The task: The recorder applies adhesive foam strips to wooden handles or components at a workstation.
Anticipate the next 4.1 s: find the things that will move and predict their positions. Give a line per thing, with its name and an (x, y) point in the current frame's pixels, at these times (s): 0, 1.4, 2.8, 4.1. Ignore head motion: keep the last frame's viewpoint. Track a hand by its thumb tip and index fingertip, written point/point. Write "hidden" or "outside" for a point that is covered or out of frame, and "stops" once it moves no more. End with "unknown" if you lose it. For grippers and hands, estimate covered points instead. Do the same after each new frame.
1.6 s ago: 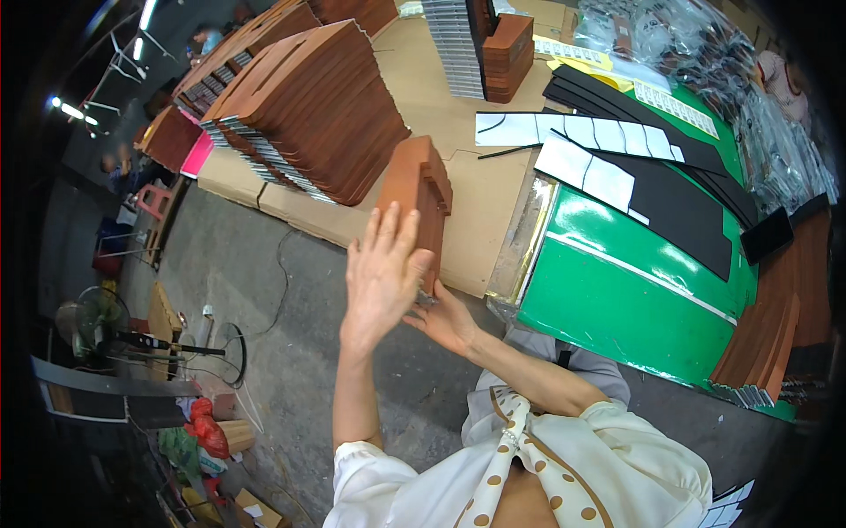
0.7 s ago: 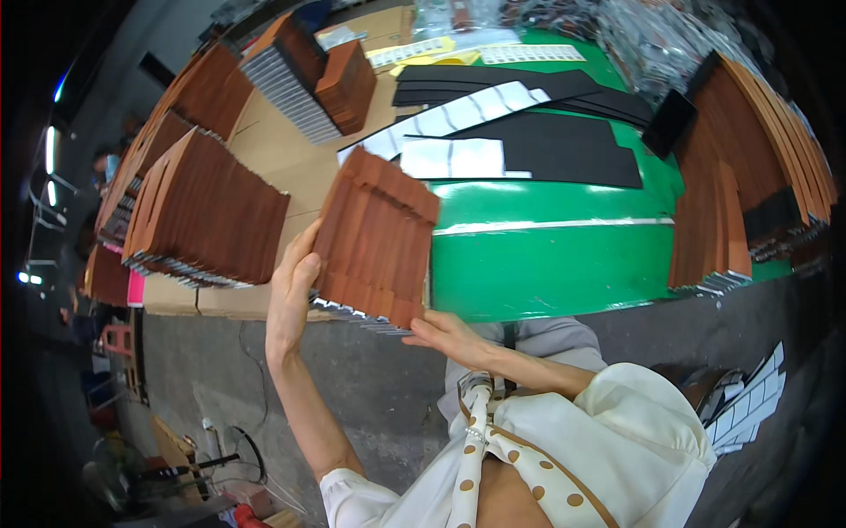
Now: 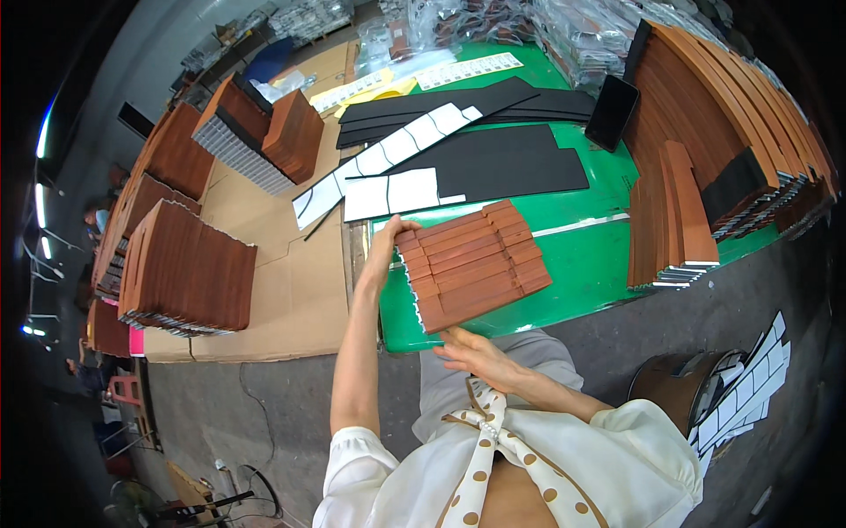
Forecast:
left hand: (400, 222)/(422, 226) (399, 237)/(395, 220) (421, 226)/(427, 214) (422, 203)/(424, 190)
right hand: (445, 345)/(441, 327) (531, 189)/(524, 178) (460, 202)/(463, 200) (476, 180)/(478, 176)

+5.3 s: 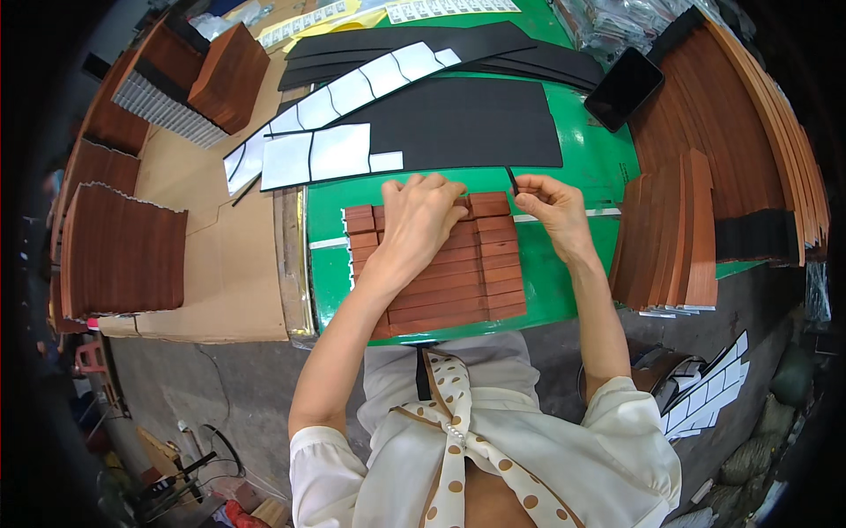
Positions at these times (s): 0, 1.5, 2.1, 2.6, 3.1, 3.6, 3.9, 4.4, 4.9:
small black foam strip: (512, 181) (478, 191) stops
right hand: (514, 197)/(511, 183) (494, 195)/(491, 182) (491, 197)/(488, 181) (501, 192)/(496, 176) stops

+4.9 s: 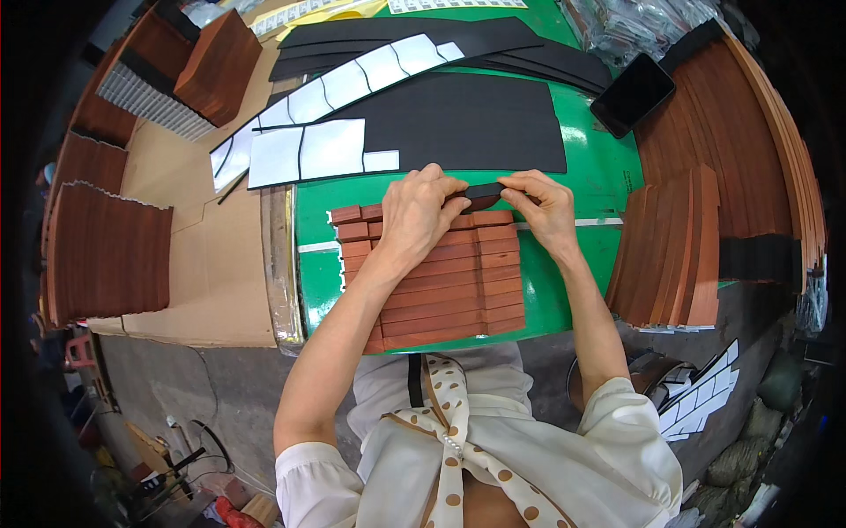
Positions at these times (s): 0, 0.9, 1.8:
right hand: (504, 192)/(500, 179) (503, 197)/(498, 185) (487, 208)/(479, 187)

